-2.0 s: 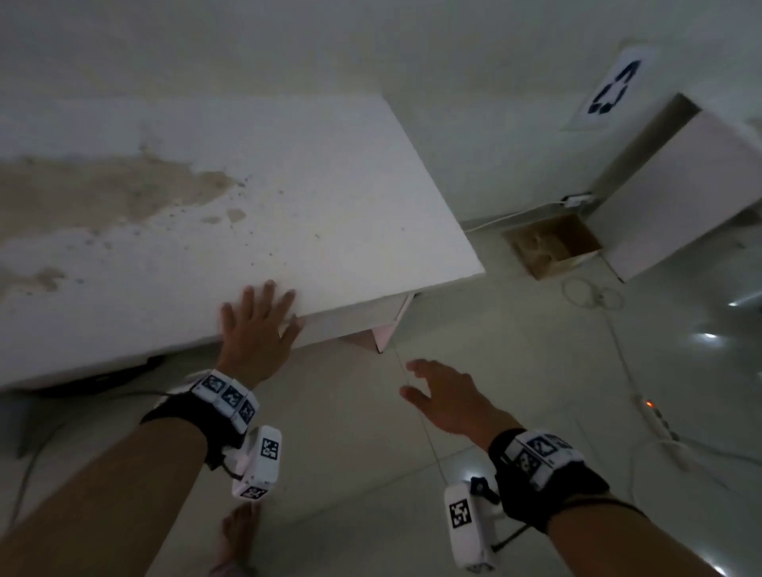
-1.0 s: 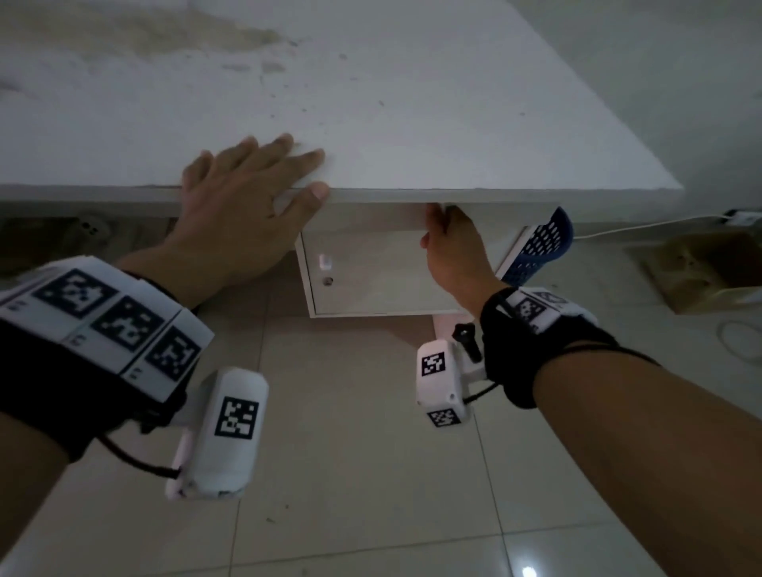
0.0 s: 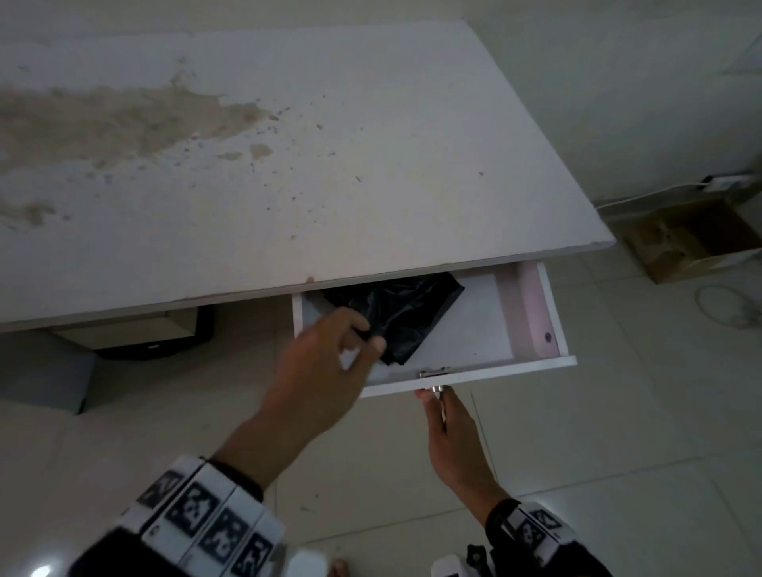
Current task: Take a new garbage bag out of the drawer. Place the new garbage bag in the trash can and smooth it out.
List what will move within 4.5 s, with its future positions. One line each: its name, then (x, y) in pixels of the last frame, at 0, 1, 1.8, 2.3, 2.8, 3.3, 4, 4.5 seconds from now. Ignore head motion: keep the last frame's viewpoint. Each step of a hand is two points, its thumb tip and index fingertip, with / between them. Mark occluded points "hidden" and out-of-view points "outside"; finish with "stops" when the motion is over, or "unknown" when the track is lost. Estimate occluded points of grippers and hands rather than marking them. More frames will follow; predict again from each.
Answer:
white desk drawer: (435, 333) (443, 336) (561, 315) (437, 317) (378, 292) hidden hidden hidden
black garbage bag: (399, 309) (422, 312) (467, 285) (306, 201) (299, 193) (293, 193) outside outside
left hand: (378, 338)/(369, 323) (392, 328)/(384, 293) (394, 299)/(423, 255) (299, 234)/(276, 199) (291, 218)/(268, 186) (281, 212)/(266, 195) outside outside
right hand: (430, 393)/(417, 389) (426, 394)/(419, 401) (438, 394)/(428, 395) (434, 374)/(423, 374) (399, 283)/(409, 291) (414, 349)/(410, 312) outside outside

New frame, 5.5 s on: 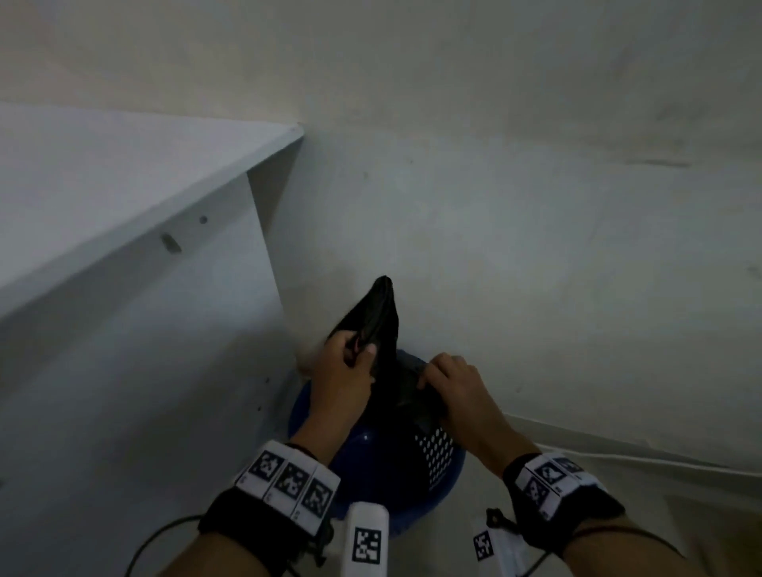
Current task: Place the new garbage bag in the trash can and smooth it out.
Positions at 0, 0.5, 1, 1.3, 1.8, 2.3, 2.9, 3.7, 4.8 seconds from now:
black garbage bag: (381, 351) (392, 436) (361, 439) (359, 451) (371, 517) (371, 517) (398, 472) (400, 426) (369, 486)
left hand: (371, 342)/(373, 340) (392, 408)/(379, 405) (359, 399)/(360, 405) (359, 404)/(360, 409) (352, 422)/(341, 408) (386, 467)/(389, 462) (396, 452)/(397, 444) (390, 399)/(401, 405) (387, 437)/(367, 443)
right hand: (425, 410)/(417, 389) (399, 406)/(398, 376) (368, 439)/(394, 411) (375, 422)/(382, 402) (374, 424)/(374, 420) (410, 439)/(406, 437) (422, 446)/(418, 446) (426, 447)/(425, 411) (408, 368)/(407, 369)

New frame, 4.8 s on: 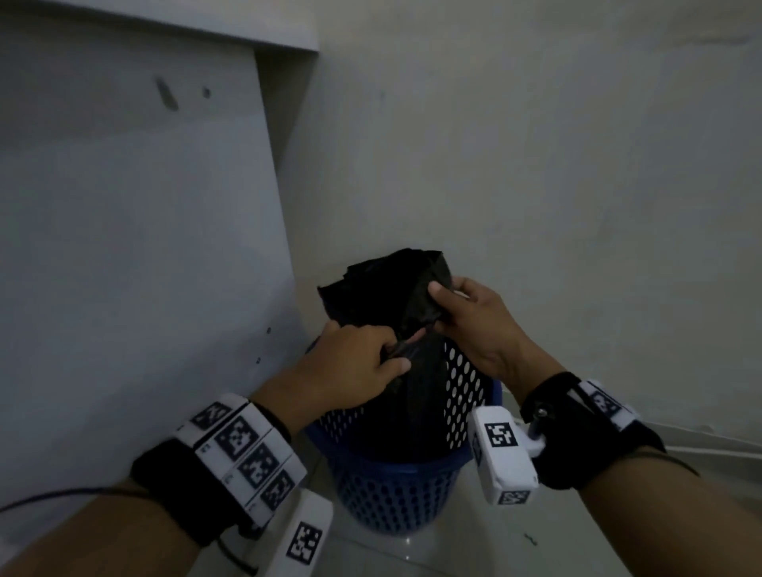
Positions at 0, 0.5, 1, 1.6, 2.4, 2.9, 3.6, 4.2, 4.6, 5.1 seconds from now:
black garbage bag: (399, 333) (426, 424) (416, 414) (400, 432) (430, 406) (445, 400) (435, 413) (411, 464) (416, 459) (418, 461)
left hand: (410, 362)/(385, 372) (432, 368)/(436, 367) (407, 336)/(400, 354) (384, 340)/(386, 350) (364, 365)/(354, 386) (348, 337)/(341, 346) (289, 343)/(287, 304) (395, 534)/(411, 467) (386, 479)/(372, 456) (345, 444)/(329, 428)
right hand: (433, 286)/(432, 288) (425, 339)/(419, 348) (423, 352)/(426, 349) (420, 354)/(414, 359) (488, 336)/(459, 337) (548, 378)/(548, 379) (550, 417)/(561, 366) (513, 482)/(521, 377) (513, 481)/(514, 407) (501, 391)/(516, 380)

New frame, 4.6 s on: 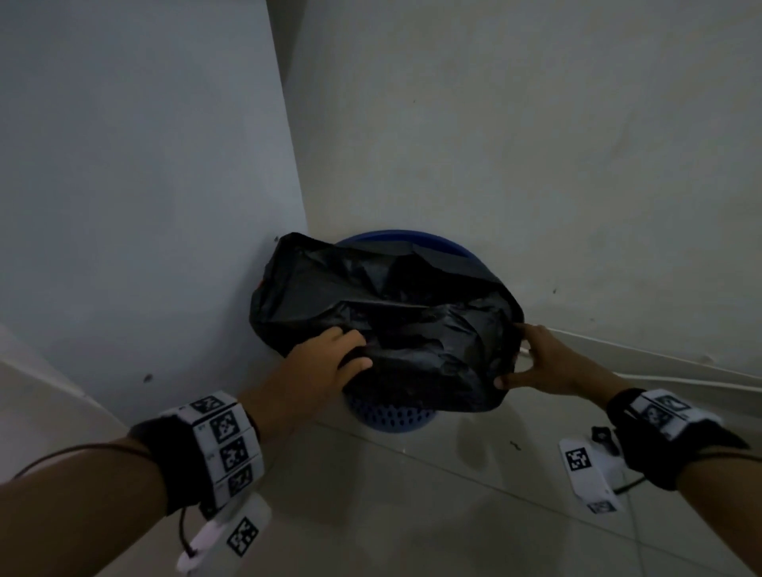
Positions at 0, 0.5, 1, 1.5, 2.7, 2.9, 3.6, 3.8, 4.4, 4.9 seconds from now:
black garbage bag: (393, 321) (397, 321) (405, 319) (403, 307) (394, 313) (388, 313) (383, 315) (389, 308) (391, 327) (385, 325)
left hand: (374, 360)/(365, 347) (339, 332)/(327, 321) (332, 352)/(322, 316) (341, 364)/(341, 318) (313, 357)/(315, 339) (331, 386)/(339, 339) (356, 381)/(364, 360) (341, 376)/(346, 363) (334, 382)/(332, 372) (294, 382)/(285, 389)
right hand: (498, 382)/(508, 321) (495, 301)/(512, 293) (531, 308)/(525, 331) (521, 305)/(522, 323) (494, 371)/(484, 378) (515, 310)/(500, 321) (472, 302)/(475, 317) (503, 308)/(485, 313) (494, 297)/(478, 307) (505, 321)/(499, 343)

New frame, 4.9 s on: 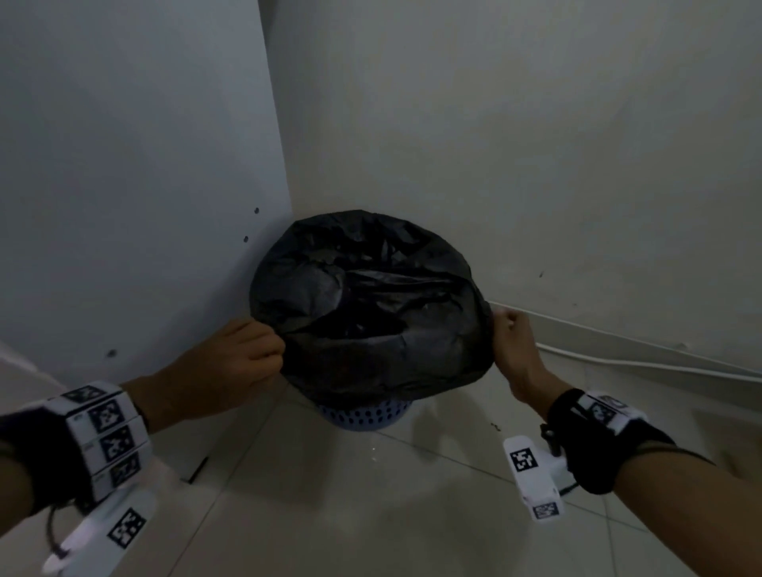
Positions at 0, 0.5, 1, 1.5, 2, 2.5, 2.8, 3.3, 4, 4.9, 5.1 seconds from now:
black garbage bag: (371, 303) (366, 307) (366, 302) (372, 309) (394, 330) (399, 355) (398, 364) (399, 368) (386, 346) (391, 304) (389, 288)
blue perforated trash can: (363, 415) (363, 415) (363, 415) (368, 335) (398, 353) (402, 373) (395, 383) (390, 387) (376, 359) (383, 408) (362, 386)
left hand: (275, 360)/(264, 367) (275, 339)/(272, 328) (298, 274)/(279, 272) (326, 293)/(298, 268) (303, 266)/(325, 258) (339, 296)/(353, 280) (337, 303)/(346, 271) (334, 305)/(349, 270) (322, 297)/(329, 250) (331, 258)/(318, 251) (432, 339)/(431, 316)
right hand: (494, 303)/(486, 324) (481, 303)/(471, 327) (453, 283)/(471, 287) (452, 300)/(482, 268) (440, 407)/(435, 405) (384, 372)/(358, 284) (424, 448)/(396, 374) (394, 450)/(329, 386) (409, 430)/(396, 376) (448, 310)/(440, 307) (480, 334)/(496, 301)

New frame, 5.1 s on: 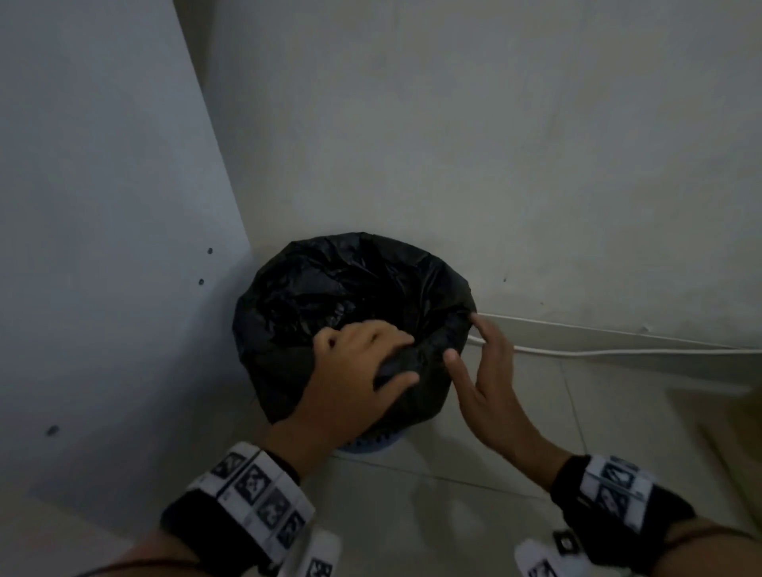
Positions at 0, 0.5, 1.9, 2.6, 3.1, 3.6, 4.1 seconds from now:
left hand: (404, 362)/(400, 338) (408, 416)/(414, 380) (425, 417)/(425, 404) (423, 389)/(423, 385) (422, 385)/(418, 378) (418, 371)/(401, 342) (399, 381)/(399, 360)
right hand: (450, 349)/(462, 314) (437, 410)/(442, 397) (442, 408)/(447, 408) (447, 387)/(443, 389) (434, 376)/(436, 388) (427, 365)/(424, 374) (436, 348)/(419, 355)

